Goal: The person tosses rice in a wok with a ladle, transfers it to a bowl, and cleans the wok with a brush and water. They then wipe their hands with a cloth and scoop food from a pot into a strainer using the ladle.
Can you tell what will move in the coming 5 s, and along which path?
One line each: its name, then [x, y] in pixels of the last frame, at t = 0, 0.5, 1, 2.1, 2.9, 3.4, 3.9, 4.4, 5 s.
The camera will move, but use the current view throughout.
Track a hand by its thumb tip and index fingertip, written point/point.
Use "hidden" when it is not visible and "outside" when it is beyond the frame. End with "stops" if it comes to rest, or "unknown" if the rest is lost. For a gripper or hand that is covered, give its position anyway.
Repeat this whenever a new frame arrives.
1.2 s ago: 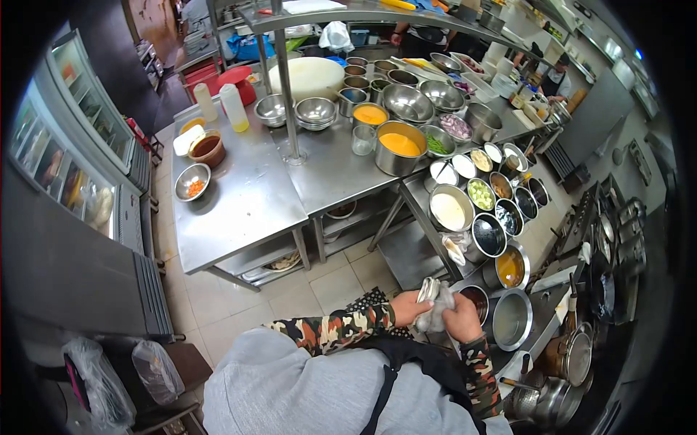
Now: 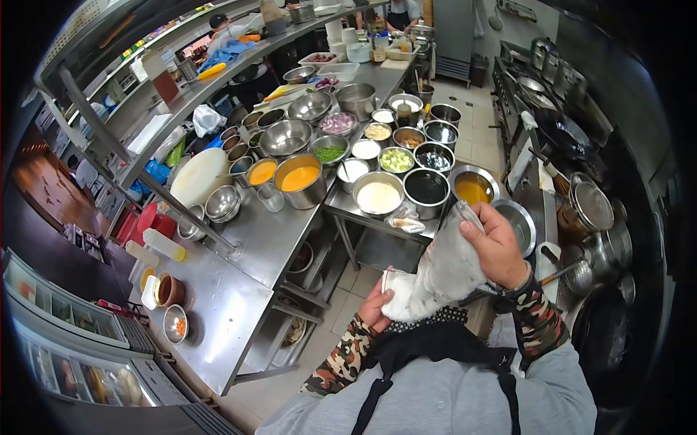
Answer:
white cloth: [438, 272] [433, 279] [441, 280] [493, 292] [561, 200] [587, 219] [574, 175] [572, 167] [562, 169]
long steel ladle with wooden grip: [562, 272] [562, 272] [562, 272] [562, 272] [562, 272] [580, 265] [619, 258] [606, 226] [605, 227]
stacked wire mesh strainers: [590, 203] [590, 203] [590, 203] [590, 203] [590, 203] [590, 203] [587, 150] [584, 138] [577, 143]
left hand: [393, 290]/[398, 270] [390, 294]/[401, 284] [416, 277]/[431, 274] [502, 275]/[503, 283] [560, 182]/[572, 191] [591, 215]/[594, 223] [577, 180]/[576, 179] [575, 171]/[575, 171] [567, 174]/[567, 174]
right hand: [464, 223]/[462, 224] [463, 240]/[463, 237] [462, 252]/[468, 244] [539, 291]/[535, 290] [547, 274]/[542, 276] [564, 271]/[562, 274] [599, 283]/[603, 282] [604, 253]/[611, 246] [607, 240]/[606, 242]

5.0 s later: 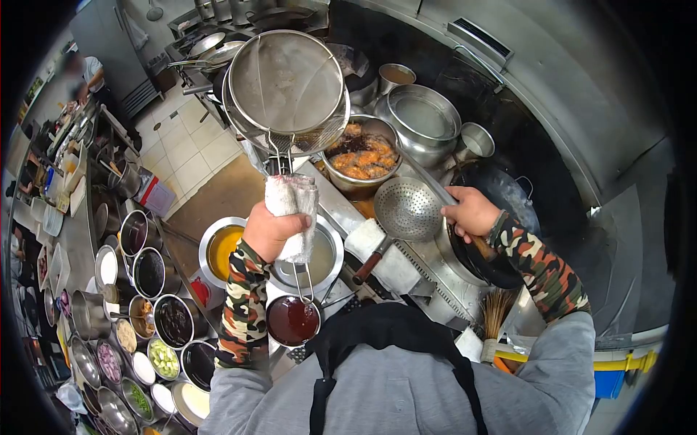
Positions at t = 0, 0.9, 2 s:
right hand: [445, 210]/[441, 202] [434, 183]/[440, 192] [441, 210]/[432, 200]

